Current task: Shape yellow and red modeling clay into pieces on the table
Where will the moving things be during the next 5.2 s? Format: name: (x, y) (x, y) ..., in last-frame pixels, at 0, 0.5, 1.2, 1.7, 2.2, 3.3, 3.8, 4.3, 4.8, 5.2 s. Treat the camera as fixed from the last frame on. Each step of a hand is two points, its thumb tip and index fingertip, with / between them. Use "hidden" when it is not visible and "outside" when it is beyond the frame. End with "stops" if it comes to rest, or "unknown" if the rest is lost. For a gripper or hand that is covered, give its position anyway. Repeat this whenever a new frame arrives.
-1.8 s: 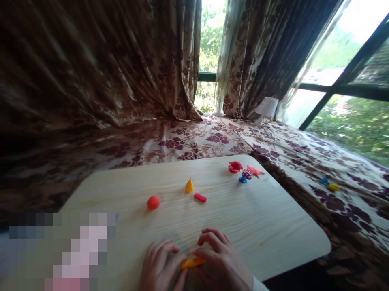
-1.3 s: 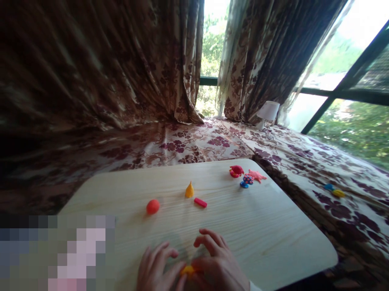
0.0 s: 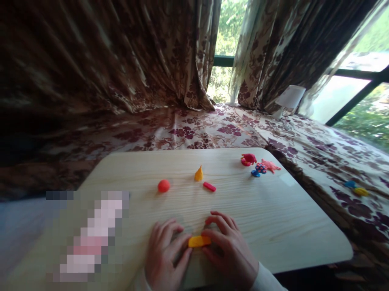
left hand: (184, 244)/(190, 237) (185, 244)/(191, 236) (176, 246)/(183, 231) (176, 246)/(181, 228) (178, 249)/(178, 225) (194, 242)/(200, 235) (193, 246)/(196, 234) (192, 248)/(194, 236) (191, 244)/(198, 236) (192, 242)/(200, 236)
right hand: (207, 243)/(201, 238) (202, 245)/(197, 239) (198, 251)/(193, 241) (194, 248)/(190, 242) (192, 247)/(187, 243) (207, 243)/(196, 236) (207, 245)/(196, 243) (206, 240)/(209, 232) (207, 245)/(201, 241) (209, 247)/(204, 240)

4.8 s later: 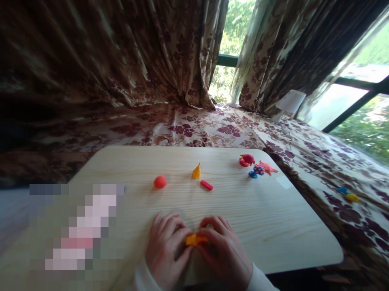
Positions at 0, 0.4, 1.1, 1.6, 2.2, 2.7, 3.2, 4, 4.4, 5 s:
left hand: (185, 242)/(193, 234) (186, 240)/(194, 234) (192, 242)/(199, 236) (200, 243)/(205, 232) (197, 246)/(199, 229) (185, 249)/(187, 236) (187, 249)/(189, 237) (197, 247)/(197, 236) (188, 248)/(192, 241) (186, 245)/(193, 240)
right hand: (201, 244)/(195, 239) (203, 246)/(198, 239) (209, 242)/(204, 239) (221, 239)/(214, 234) (222, 239)/(214, 235) (222, 238)/(213, 235) (222, 238)/(213, 234) (222, 238)/(214, 233) (208, 245)/(204, 242) (206, 245)/(203, 246)

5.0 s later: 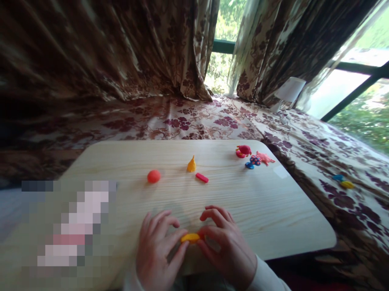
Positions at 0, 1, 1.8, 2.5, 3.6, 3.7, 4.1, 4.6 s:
yellow clay bar: (191, 238) (190, 232) stops
left hand: (181, 238)/(187, 233) (178, 244)/(188, 231) (178, 235)/(181, 231) (178, 236)/(181, 230) (179, 232)/(185, 230) (179, 232)/(186, 230) (178, 233)/(185, 232) (176, 233)/(182, 226)
right hand: (201, 238)/(197, 239) (200, 239)/(186, 228) (193, 242)/(181, 233) (206, 234)/(191, 227) (195, 232)/(190, 230) (195, 232)/(190, 231) (195, 233)/(191, 235) (198, 230)/(190, 229)

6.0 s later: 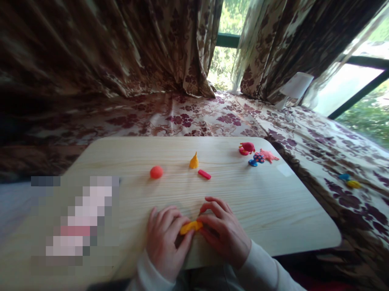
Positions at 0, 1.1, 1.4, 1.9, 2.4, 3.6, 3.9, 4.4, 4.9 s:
left hand: (187, 227)/(189, 224) (179, 233)/(182, 228) (177, 233)/(182, 228) (179, 235)/(182, 227) (178, 234)/(183, 228) (188, 233)/(192, 224) (179, 237)/(183, 230) (179, 237)/(183, 231) (182, 236)/(187, 227)
right hand: (201, 226)/(195, 223) (197, 238)/(183, 232) (194, 242)/(180, 235) (202, 230)/(186, 223) (191, 234)/(182, 227) (202, 231)/(195, 226) (204, 229)/(198, 227) (197, 233)/(188, 228) (203, 228)/(195, 226)

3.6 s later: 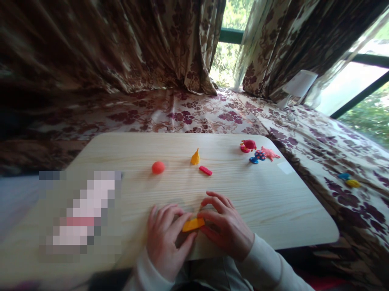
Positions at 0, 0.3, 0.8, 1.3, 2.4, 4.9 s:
yellow clay bar: (193, 224) (192, 224) (191, 226) (194, 224) (197, 206) (269, 180)
small red clay bar: (205, 171) (205, 171) (205, 171) (205, 171) (205, 171) (275, 184)
left hand: (189, 226)/(193, 218) (180, 230)/(183, 223) (180, 229)/(184, 224) (183, 229)/(188, 221) (182, 206)/(185, 197) unknown
right hand: (203, 224)/(196, 219) (204, 222)/(199, 221) (198, 226)/(189, 221) (203, 221)/(196, 219) (207, 189)/(203, 191) (273, 185)/(268, 184)

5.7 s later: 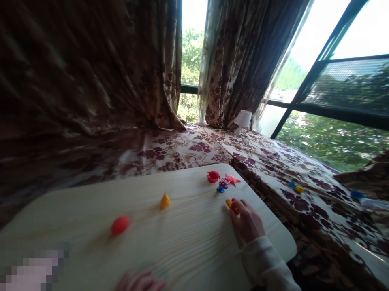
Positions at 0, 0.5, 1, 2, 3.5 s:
orange-red clay ball: (120, 225) (121, 226) (162, 290) hidden outside
right hand: (231, 209)/(229, 210) (205, 248)/(201, 253) outside/(158, 265) (171, 283)/(159, 267) outside

